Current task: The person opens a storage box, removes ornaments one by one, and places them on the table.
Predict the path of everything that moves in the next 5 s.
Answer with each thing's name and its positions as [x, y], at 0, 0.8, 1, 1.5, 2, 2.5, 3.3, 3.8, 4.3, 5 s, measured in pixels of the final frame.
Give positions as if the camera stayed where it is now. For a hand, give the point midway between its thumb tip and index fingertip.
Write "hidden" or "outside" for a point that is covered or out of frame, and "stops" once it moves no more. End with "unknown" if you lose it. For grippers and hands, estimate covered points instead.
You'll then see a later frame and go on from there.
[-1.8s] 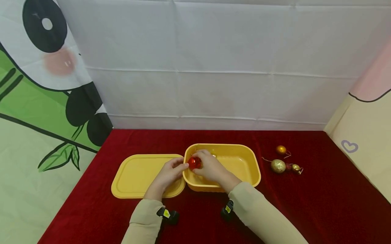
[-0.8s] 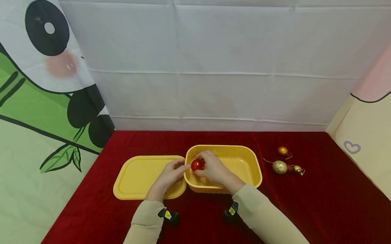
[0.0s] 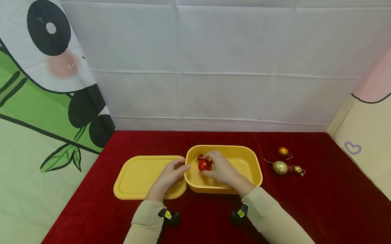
large shiny red bauble: [205, 165] [217, 165] [220, 165] [230, 162] [240, 156] [257, 151] [276, 147] [285, 146] [296, 145] [300, 150]
right hand: [196, 165] [209, 164] [212, 164] [222, 162] [234, 156] [251, 151] [270, 147] [279, 145] [290, 145] [294, 149]

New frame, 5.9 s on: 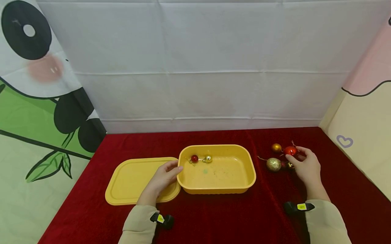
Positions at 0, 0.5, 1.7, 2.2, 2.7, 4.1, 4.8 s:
right hand: [285, 150] [282, 152] [281, 152] [283, 150] [283, 148] [266, 147] [251, 149]

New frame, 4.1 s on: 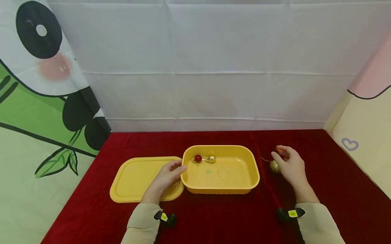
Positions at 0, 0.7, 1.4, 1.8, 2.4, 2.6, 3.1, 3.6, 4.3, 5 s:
right hand: [269, 148] [254, 150] [239, 153] [230, 153] [214, 154] [210, 154] [205, 158] [204, 159] [207, 163] [208, 165]

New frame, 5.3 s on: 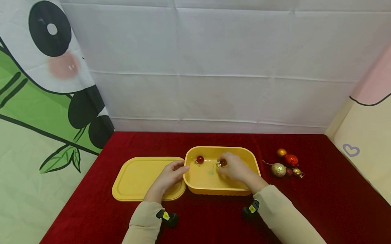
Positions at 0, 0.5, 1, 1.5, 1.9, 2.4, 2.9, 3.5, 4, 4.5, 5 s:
small shiny gold bauble: [221, 163] [228, 163] [236, 160] [245, 158] [256, 154] [269, 150] [280, 148] [292, 147] [301, 149] [305, 155] [305, 162]
right hand: [212, 166] [219, 164] [229, 160] [238, 158] [249, 154] [262, 149] [274, 147] [286, 146] [295, 148] [299, 154] [298, 161]

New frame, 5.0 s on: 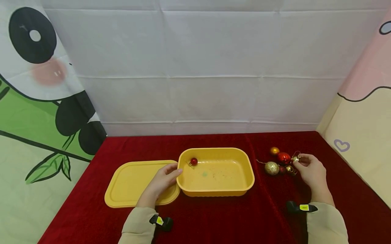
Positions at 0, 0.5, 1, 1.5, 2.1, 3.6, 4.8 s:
right hand: [290, 158] [289, 163] [288, 162] [291, 155] [283, 150] [249, 147] [216, 152]

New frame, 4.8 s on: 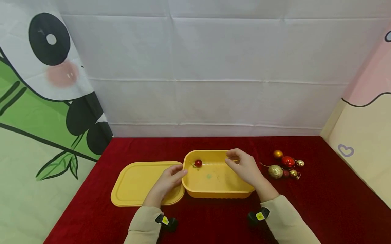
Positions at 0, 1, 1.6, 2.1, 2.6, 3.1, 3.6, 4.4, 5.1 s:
small dark red bauble: [199, 163] [199, 163] [199, 163] [199, 163] [197, 164] [199, 169] [203, 169] [215, 168] [233, 164]
right hand: [220, 157] [197, 160] [192, 164] [189, 162] [189, 164] [193, 171] [196, 170] [209, 167] [226, 165]

